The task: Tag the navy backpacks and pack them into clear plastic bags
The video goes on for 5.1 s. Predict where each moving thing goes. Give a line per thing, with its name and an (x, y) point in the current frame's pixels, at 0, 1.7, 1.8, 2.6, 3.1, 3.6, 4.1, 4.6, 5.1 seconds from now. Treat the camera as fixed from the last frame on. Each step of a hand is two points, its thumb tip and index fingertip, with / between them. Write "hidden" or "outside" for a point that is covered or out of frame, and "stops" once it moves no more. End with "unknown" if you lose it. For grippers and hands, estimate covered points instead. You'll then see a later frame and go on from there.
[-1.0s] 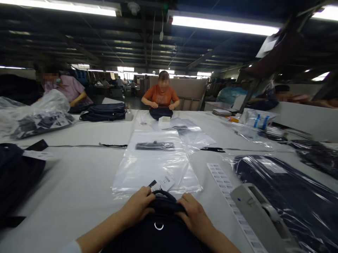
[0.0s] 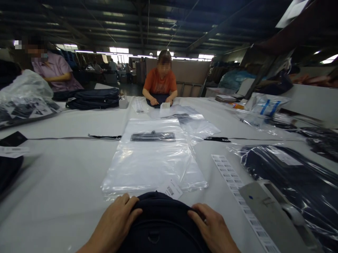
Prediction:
navy backpack: (160, 232) outside hidden outside outside outside outside outside hidden
bunch of paper hang tags: (173, 190) (173, 190) (173, 190) (173, 190) (173, 190) (158, 187) (161, 210) (163, 182) (164, 182)
left hand: (141, 208)/(141, 204) (163, 196)/(154, 202) (153, 198)/(147, 201) (114, 225)/(115, 220) (119, 208)/(118, 215) (143, 207)/(139, 194) (141, 208)/(137, 193) (152, 172)/(149, 180) (156, 173)/(154, 181)
right hand: (189, 210)/(191, 216) (170, 191)/(174, 197) unknown

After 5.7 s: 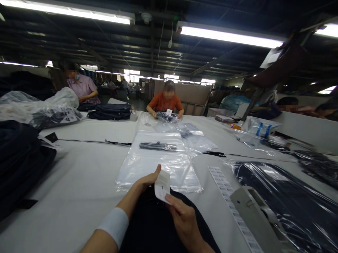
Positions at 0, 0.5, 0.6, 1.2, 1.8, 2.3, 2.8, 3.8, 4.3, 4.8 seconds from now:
navy backpack: (158, 229) (158, 229) (158, 229) (158, 229) (158, 229) (158, 229) (158, 229) outside outside (169, 197)
bunch of paper hang tags: (162, 186) (163, 210) (163, 209) (165, 215) (165, 209) (172, 192) (167, 194) (152, 220) (153, 224) (167, 199)
left hand: (162, 166)/(164, 183) (161, 193)/(167, 187) (158, 192)/(166, 189) (147, 225)/(164, 228) (151, 205)/(156, 195) (158, 179)/(156, 180) (154, 209)/(153, 205) outside unknown
right hand: (169, 202)/(164, 195) (174, 177)/(176, 189) (168, 175)/(171, 187) (172, 215)/(165, 215) (176, 201)/(173, 200) (178, 185)/(178, 188) (180, 190)/(174, 187) (157, 234)/(152, 218) (158, 239)/(152, 218) unknown

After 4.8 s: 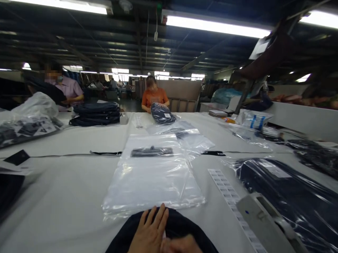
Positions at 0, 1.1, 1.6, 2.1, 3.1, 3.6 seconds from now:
navy backpack: (166, 240) (155, 205) stops
bunch of paper hang tags: (164, 235) (154, 209) stops
left hand: (165, 234)/(169, 209) (153, 174)/(148, 179) (141, 175)/(135, 178) (164, 178)/(158, 169) (117, 172)/(115, 171) (125, 202)/(126, 198)

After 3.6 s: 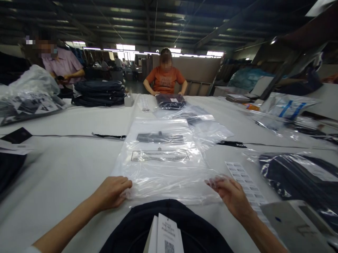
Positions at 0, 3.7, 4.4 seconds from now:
clear plastic bag: (163, 172) outside outside

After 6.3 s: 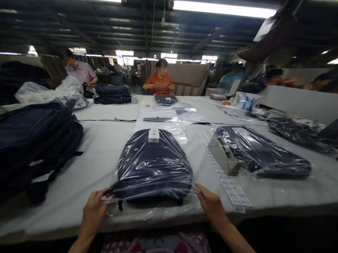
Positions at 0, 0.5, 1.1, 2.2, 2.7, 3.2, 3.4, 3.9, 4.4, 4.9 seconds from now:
navy backpack: (155, 167) (155, 167) (155, 167) (155, 167) (155, 167) (156, 162) (157, 162) (156, 162) (154, 158) (155, 149)
clear plastic bag: (155, 169) (154, 179) (155, 181) (155, 167) (155, 167) (155, 165) (156, 165) (156, 164) (155, 161) (154, 159)
left hand: (111, 195)/(108, 189) (100, 216)/(99, 210) (93, 239)/(93, 232) (128, 232)/(139, 210) (150, 230)/(159, 205) (152, 203)/(157, 201) (152, 202)/(156, 201) (136, 206)/(141, 205) (138, 187)/(136, 194) (138, 183)/(137, 188)
right hand: (197, 191)/(195, 184) (204, 204)/(204, 204) (213, 229)/(208, 224) (190, 222)/(182, 204) (181, 209)/(175, 205) (178, 210)/(177, 202) (182, 206)/(176, 204) (182, 200)/(179, 201) (179, 183)/(178, 187) (171, 181)/(180, 182)

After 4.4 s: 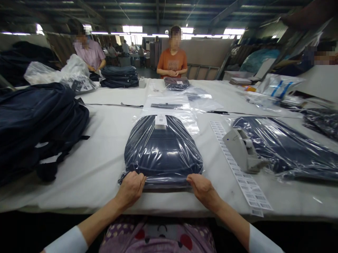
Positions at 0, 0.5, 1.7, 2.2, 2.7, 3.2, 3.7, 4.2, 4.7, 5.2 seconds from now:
piece of clear tape: hidden hidden hidden hidden hidden (278, 163) (266, 158) (272, 175) (247, 175) (188, 171)
left hand: (144, 178)/(142, 184) (144, 174)/(143, 178) (180, 183)/(188, 178) (179, 182)/(189, 174) (177, 182)/(191, 174) (176, 182)/(189, 181) unknown
right hand: (189, 179)/(188, 183) (180, 175)/(191, 177) (215, 187)/(209, 161) (211, 168)/(212, 179) (216, 166)/(207, 168) (284, 159)/(279, 162) (269, 154)/(268, 160) (274, 173)/(272, 179) (248, 178)/(247, 181) (191, 172)/(193, 173)

